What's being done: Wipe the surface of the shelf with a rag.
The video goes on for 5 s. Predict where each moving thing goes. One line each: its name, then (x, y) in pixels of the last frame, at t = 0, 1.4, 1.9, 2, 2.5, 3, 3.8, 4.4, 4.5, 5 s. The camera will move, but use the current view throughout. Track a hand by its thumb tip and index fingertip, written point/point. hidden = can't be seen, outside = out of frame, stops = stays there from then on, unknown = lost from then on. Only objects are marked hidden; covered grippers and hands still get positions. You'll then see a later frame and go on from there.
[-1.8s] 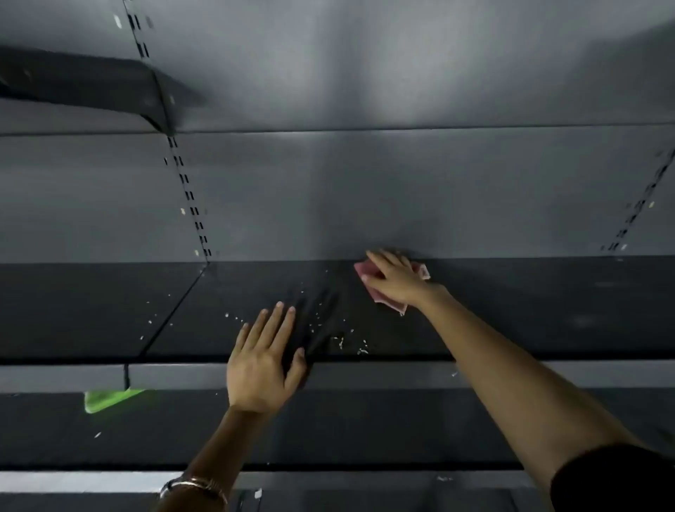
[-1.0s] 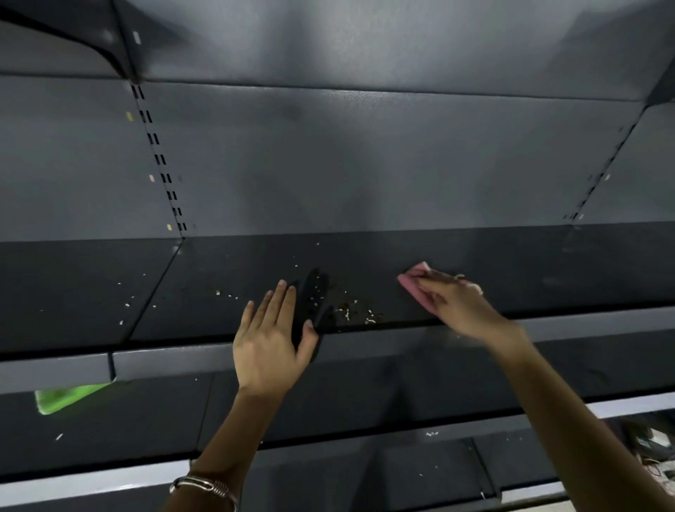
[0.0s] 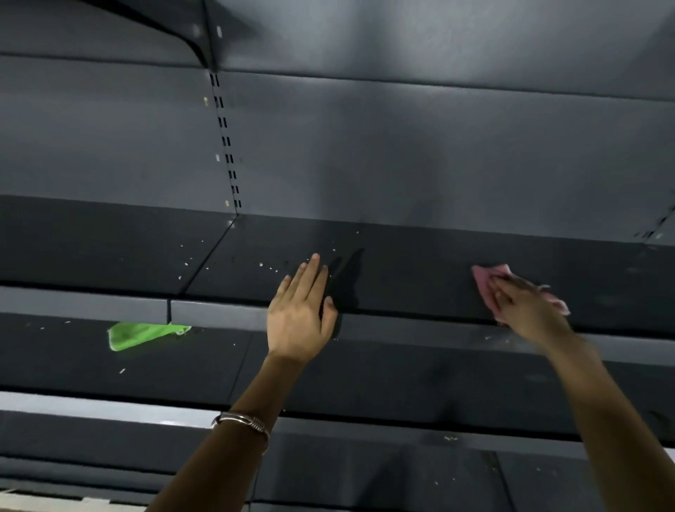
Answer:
pink rag: (501, 290) (392, 279) (198, 259) (214, 250) (240, 284) (197, 265) (152, 257) (390, 254) (372, 253) (160, 240)
left hand: (325, 297)/(322, 273) (176, 287)/(181, 274) (181, 290)/(178, 264) (184, 291)/(179, 262) (181, 287)/(175, 256) (178, 296)/(175, 256) (137, 296)/(132, 263) (139, 297)/(140, 265) stops
right hand: (492, 291)/(492, 284) (378, 311)/(383, 279) (197, 269)/(177, 252) (220, 252)/(203, 229) (252, 303)/(222, 293) (189, 261)/(171, 248) (149, 275)/(135, 280) (377, 249)/(386, 258) (345, 243)/(365, 252) (165, 240)/(153, 222)

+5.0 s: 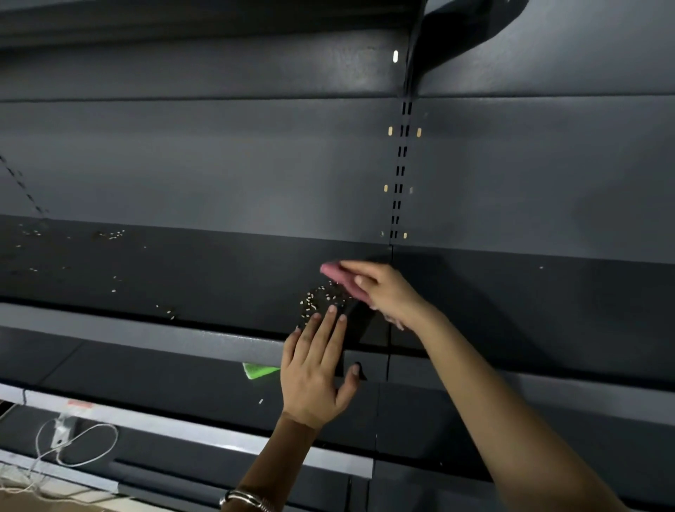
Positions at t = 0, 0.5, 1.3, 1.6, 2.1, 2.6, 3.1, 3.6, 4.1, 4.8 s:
pink rag: (350, 281) (506, 292) (431, 289) (395, 320) (331, 319) (330, 316) (255, 288) (289, 324) (339, 307) (500, 265)
left hand: (354, 351)/(340, 312) (353, 352)/(341, 311) (354, 364)/(342, 316) (331, 362)/(327, 316) (239, 314)/(235, 284) (237, 316)/(238, 287) (235, 313)/(235, 281) (241, 316)/(239, 284) (235, 315)/(228, 283) (299, 316)/(291, 295)
right hand: (359, 281)/(341, 261) (498, 290)/(489, 276) (434, 294)/(419, 277) (400, 333)/(378, 318) (338, 336)/(315, 327) (339, 322)/(317, 312) (245, 309)/(241, 326) (299, 333)/(280, 326) (350, 312)/(330, 302) (488, 268)/(476, 253)

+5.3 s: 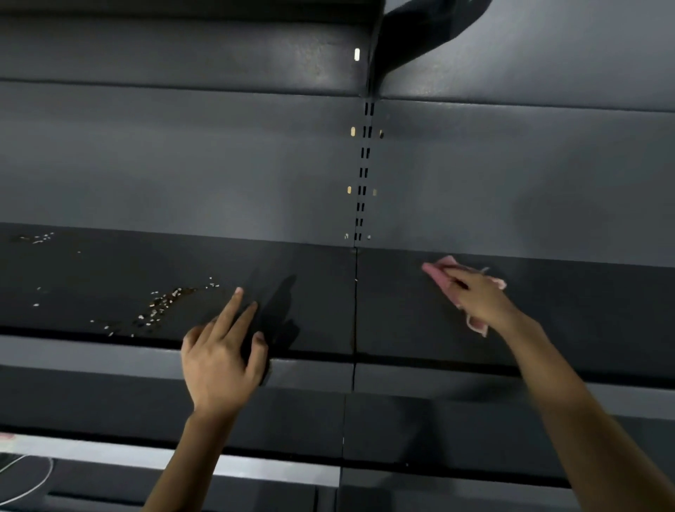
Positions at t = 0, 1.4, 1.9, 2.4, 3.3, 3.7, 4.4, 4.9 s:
pink rag: (456, 285) (176, 297) (251, 330) (158, 314) (87, 282) (104, 319) (34, 300) (240, 290)
left hand: (257, 330)/(255, 309) (115, 321)/(120, 287) (117, 321)/(127, 292) (114, 322)/(115, 284) (22, 292)/(31, 264) (34, 296)/(45, 274) (12, 290)/(32, 266) (30, 294)/(41, 274)
right hand: (440, 278)/(429, 265) (160, 312)/(152, 292) (270, 360)/(237, 345) (169, 321)/(143, 307) (75, 300)/(73, 287) (116, 334)/(93, 322) (44, 301)/(26, 288) (215, 311)/(235, 284)

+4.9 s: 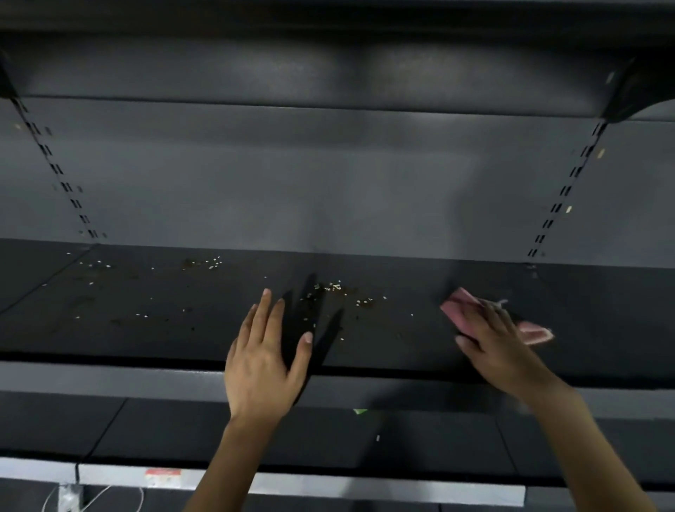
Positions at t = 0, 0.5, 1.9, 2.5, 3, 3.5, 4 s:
pink rag: (477, 315) (364, 270) (454, 302) (384, 292) (491, 296) (427, 298) (221, 318)
left hand: (306, 329)/(281, 305) (300, 331)/(282, 307) (297, 340)/(288, 315) (300, 340)/(288, 316) (299, 339)/(291, 315) (299, 344)/(295, 322) (154, 312)/(167, 294)
right hand: (456, 337)/(458, 307) (389, 259)/(382, 246) (474, 269)/(477, 274) (377, 303)/(363, 274) (478, 293)/(483, 270) (437, 297)/(427, 288) (242, 312)/(227, 290)

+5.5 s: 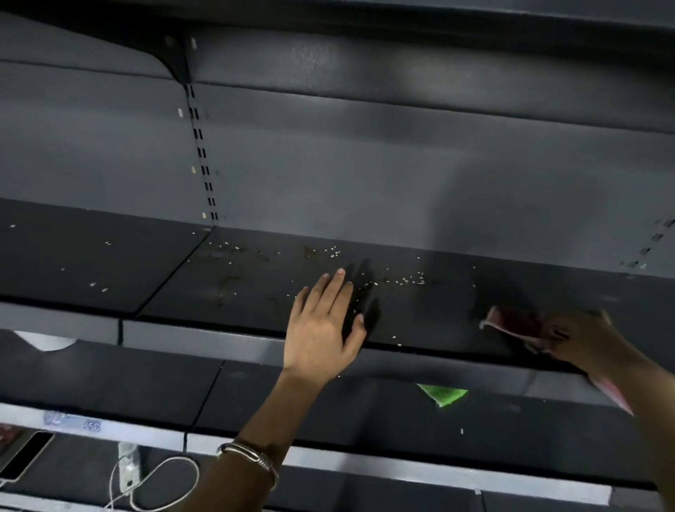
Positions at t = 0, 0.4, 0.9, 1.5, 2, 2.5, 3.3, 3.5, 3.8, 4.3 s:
pink rag: (525, 327) (416, 337) (469, 344) (361, 330) (566, 338) (591, 334) (554, 288) (550, 292) (414, 255) (471, 266)
left hand: (354, 313)/(344, 287) (357, 319)/(348, 289) (360, 306)/(348, 285) (362, 307)/(351, 274) (361, 306)/(354, 276) (363, 305)/(354, 281) (364, 305)/(354, 294) (364, 306)/(350, 298) (359, 310)/(346, 297) (354, 311)/(344, 298)
right hand: (531, 345)/(541, 343) (439, 353)/(416, 338) (481, 345)/(463, 334) (362, 329)/(352, 337) (553, 325)/(549, 331) (526, 313)/(539, 294) (539, 268)/(547, 261) (537, 286)/(540, 275) (408, 256)/(410, 251) (454, 254)/(459, 251)

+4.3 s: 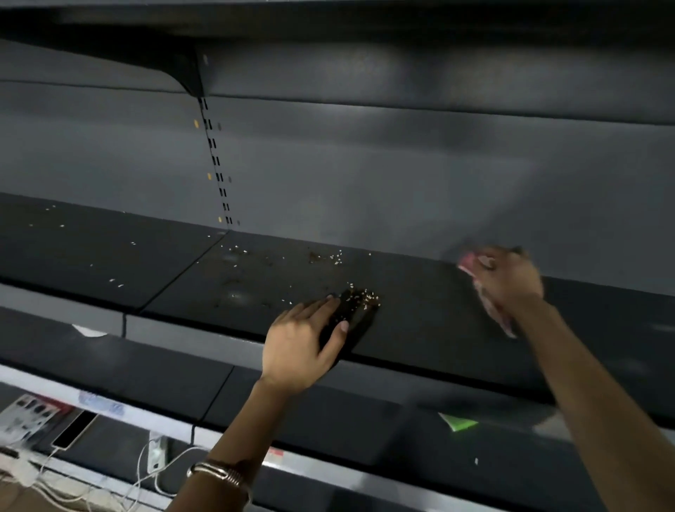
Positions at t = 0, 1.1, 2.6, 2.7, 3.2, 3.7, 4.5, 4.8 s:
pink rag: (483, 280) (345, 283) (242, 272) (208, 259) (361, 318) (412, 298) (147, 249) (167, 234)
left hand: (341, 321)/(336, 306) (190, 288)/(199, 281) (174, 282)/(181, 251) (174, 283)/(182, 251) (179, 285)/(185, 257) (177, 281)/(184, 257) (76, 262)/(99, 243) (75, 262)/(101, 254)
right hand: (463, 266)/(472, 262) (342, 258)/(361, 260) (197, 290)/(208, 266) (187, 260)/(195, 260) (377, 321)/(345, 289) (386, 286)/(440, 283) (145, 247)/(151, 248) (183, 221)/(178, 230)

